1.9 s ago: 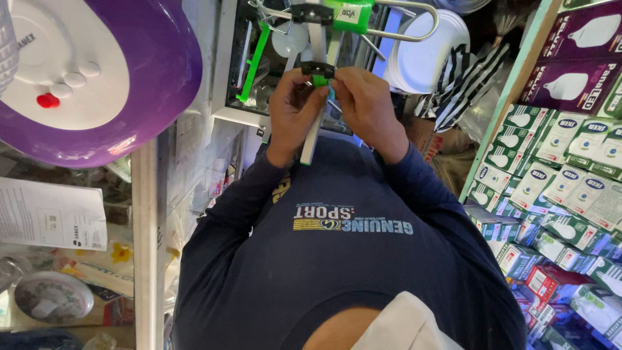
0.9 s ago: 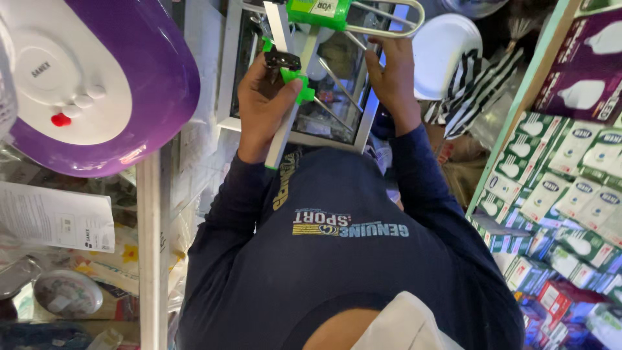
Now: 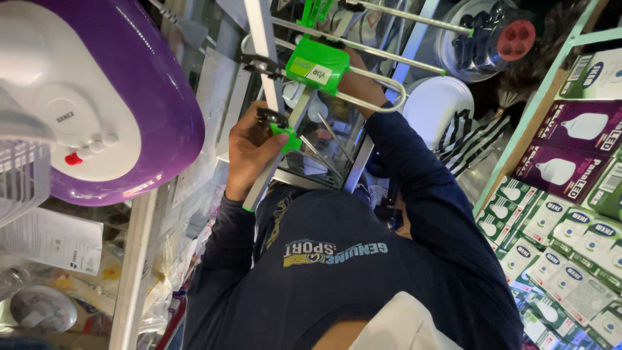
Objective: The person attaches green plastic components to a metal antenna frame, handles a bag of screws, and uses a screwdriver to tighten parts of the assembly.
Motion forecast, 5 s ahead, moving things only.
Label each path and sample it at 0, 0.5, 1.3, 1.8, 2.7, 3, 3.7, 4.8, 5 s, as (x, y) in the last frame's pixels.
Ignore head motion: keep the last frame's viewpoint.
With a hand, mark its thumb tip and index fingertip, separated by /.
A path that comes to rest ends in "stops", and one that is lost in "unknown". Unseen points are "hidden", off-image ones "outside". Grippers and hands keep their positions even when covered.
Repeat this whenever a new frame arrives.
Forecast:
metal antenna with green plastic parts: (313, 75) (301, 85) (291, 104) (290, 108) (289, 111) (292, 108) (293, 109) (284, 110) (285, 109)
stars-and-stripes screwdriver: hidden (345, 131) (358, 175) (358, 176) (356, 170) (354, 172) (359, 163) (342, 161) (340, 164)
left hand: (287, 137)/(282, 120) (284, 132)/(274, 113) (276, 145)/(262, 136) (276, 148)/(261, 139) (276, 149)/(265, 141) (272, 151)/(267, 141) (274, 151)/(270, 141) (265, 162)/(259, 142) (265, 161)/(260, 142)
right hand: (319, 74)/(314, 60) (345, 152)/(352, 149) (389, 186)/(389, 175) (389, 186)/(388, 175) (390, 176)/(388, 168) (376, 189)/(379, 171) (392, 169)/(385, 157) (369, 175)/(372, 159) (367, 174)/(369, 160)

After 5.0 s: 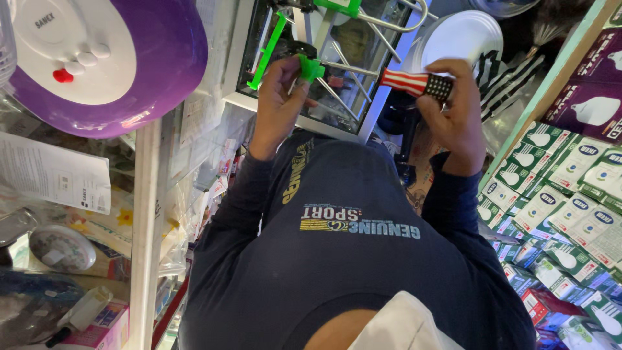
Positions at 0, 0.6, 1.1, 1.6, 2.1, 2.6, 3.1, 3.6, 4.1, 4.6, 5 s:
metal antenna with green plastic parts: (330, 14) (328, 14) (327, 10) outside outside (325, 2) (327, 9) (325, 9) stops
stars-and-stripes screwdriver: (397, 80) (392, 78) (390, 79) (392, 85) (393, 76) (386, 92) (389, 87) (390, 80) stops
right hand: (429, 90)/(434, 72) (429, 80)/(428, 69) (417, 90)/(425, 74) (411, 105)/(433, 82) (425, 84)/(431, 70) (411, 107)/(426, 93) (407, 106)/(419, 84) (419, 90)/(426, 74) (420, 86)/(431, 66) (414, 100)/(435, 68) (415, 87)/(425, 67)

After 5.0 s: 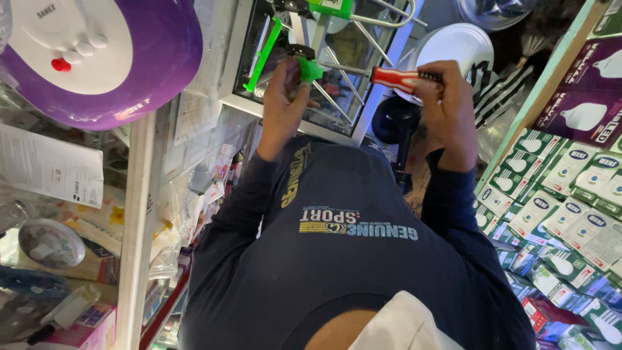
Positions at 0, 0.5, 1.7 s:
right hand: (413, 87)/(422, 68) (408, 101)/(426, 75) (410, 90)/(417, 74)

